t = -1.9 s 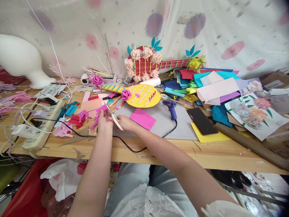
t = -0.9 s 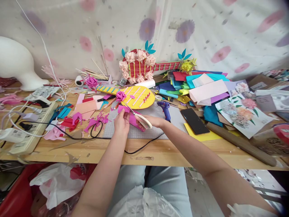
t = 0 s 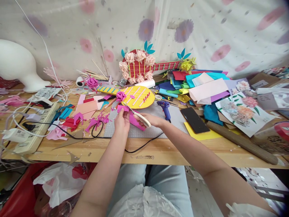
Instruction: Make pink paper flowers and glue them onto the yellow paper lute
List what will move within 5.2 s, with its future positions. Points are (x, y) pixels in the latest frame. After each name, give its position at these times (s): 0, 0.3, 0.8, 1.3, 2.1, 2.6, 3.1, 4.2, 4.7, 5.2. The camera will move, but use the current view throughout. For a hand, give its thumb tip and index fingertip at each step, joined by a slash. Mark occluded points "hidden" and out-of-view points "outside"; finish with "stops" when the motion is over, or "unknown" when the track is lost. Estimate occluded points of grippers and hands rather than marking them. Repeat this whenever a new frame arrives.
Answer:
white-handled scissors: (139, 116) (141, 116) (142, 117) (143, 117) (144, 117) (144, 117) (145, 117) (143, 108) (135, 107) (139, 101)
left hand: (123, 109)/(122, 108) (124, 109)/(122, 108) (124, 111)/(123, 109) (124, 112)/(124, 110) (124, 113)/(124, 111) (125, 112)/(125, 111) (129, 114)/(128, 113) (122, 105)/(120, 105) (129, 105)/(128, 103) (124, 109)/(126, 105)
right hand: (132, 118)/(138, 120) (134, 118)/(140, 120) (137, 120)/(144, 121) (139, 122)/(146, 122) (140, 123)/(148, 123) (140, 122)/(147, 123) (141, 122)/(147, 123) (137, 106)/(140, 114) (128, 106)/(129, 109) (130, 106)/(135, 104)

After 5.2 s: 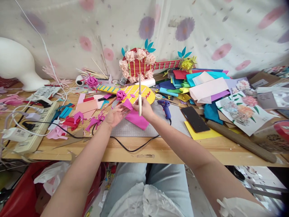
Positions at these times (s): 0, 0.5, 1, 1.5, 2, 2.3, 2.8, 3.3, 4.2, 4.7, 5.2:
white-handled scissors: (140, 99) (139, 103) (141, 103) (142, 111) (140, 112) (140, 111) (143, 112) (144, 113) (146, 112) (139, 111) (122, 111)
small pink paper piece: (128, 104) (130, 105) (125, 102) (127, 98) (128, 100) (128, 101) (127, 101) (128, 104) (127, 107) (122, 111) (115, 117)
left hand: (125, 108)/(127, 104) (131, 108)/(131, 108) (129, 103)/(127, 103) (130, 100)/(127, 101) (131, 102)/(129, 102) (131, 102)/(129, 102) (131, 104)/(130, 103) (130, 105)/(129, 105) (130, 109)/(129, 109) (124, 112)/(122, 111) (118, 117)/(117, 117)
right hand: (131, 105)/(136, 103) (134, 106)/(139, 104) (133, 106)/(139, 108) (136, 112)/(138, 117) (135, 111)/(138, 116) (135, 112)/(139, 116) (138, 114)/(143, 116) (139, 116)/(146, 117) (143, 118)/(149, 118) (134, 116)/(143, 116) (120, 114)/(126, 113)

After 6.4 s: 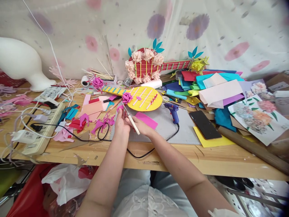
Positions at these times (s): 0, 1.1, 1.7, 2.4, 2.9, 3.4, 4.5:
white-handled scissors: (131, 119) (124, 122) (132, 121) (133, 120) stops
small pink paper piece: (121, 110) hidden (120, 113) (121, 113) (121, 113) (120, 114) (117, 118)
right hand: (124, 121)/(128, 124) (118, 122)/(122, 129) (127, 123)/(133, 127) (127, 123)/(134, 124) (130, 123)/(138, 124) stops

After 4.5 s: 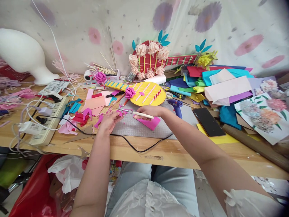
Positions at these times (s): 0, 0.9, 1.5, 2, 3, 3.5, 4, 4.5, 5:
white-handled scissors: (137, 113) (131, 107) (133, 105) (136, 107) (142, 113) (142, 113) (143, 113) stops
small pink paper piece: (120, 113) (122, 111) (124, 108) (123, 107) (128, 105) (128, 105) (128, 106) (128, 106) (127, 108)
left hand: (121, 112)/(119, 113) (121, 112)/(121, 110) (127, 109)/(125, 109) (125, 106)/(123, 107) (129, 105)/(128, 105) (130, 105)/(128, 105) (129, 106)/(128, 105) (129, 107)/(128, 106) (128, 108)/(127, 109)
right hand: (133, 118)/(140, 118) (121, 111)/(125, 110) (126, 109)/(131, 106) unknown

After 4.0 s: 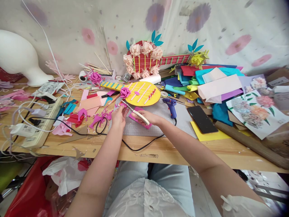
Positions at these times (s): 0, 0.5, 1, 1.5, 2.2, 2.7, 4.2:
white-handled scissors: (137, 113) (137, 114) (138, 114) (133, 108) (131, 104) (131, 106) (129, 112)
small pink paper piece: (123, 105) (122, 106) (121, 108) (119, 110) (122, 111) (122, 111) (117, 108)
left hand: (124, 106)/(123, 105) (123, 106)/(122, 106) (122, 108)/(121, 108) (120, 110)/(118, 111) (122, 111)/(123, 111) (124, 113)/(123, 113) (115, 109)/(113, 108)
right hand: (130, 116)/(138, 118) (132, 117)/(140, 119) (133, 119)/(141, 119) (125, 114)/(132, 115) (123, 114)/(128, 108) (124, 113)/(130, 109) (123, 114)/(130, 117)

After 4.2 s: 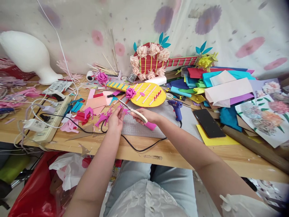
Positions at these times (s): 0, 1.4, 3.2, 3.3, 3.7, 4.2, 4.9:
white-handled scissors: (135, 112) (143, 102) (161, 108) stops
small pink paper piece: (123, 108) (135, 111) hidden hidden (145, 93) stops
left hand: (120, 109)/(119, 108) (135, 110)/(135, 110) unknown
right hand: (129, 114)/(135, 118) (137, 109)/(142, 105) (160, 112)/(162, 111) stops

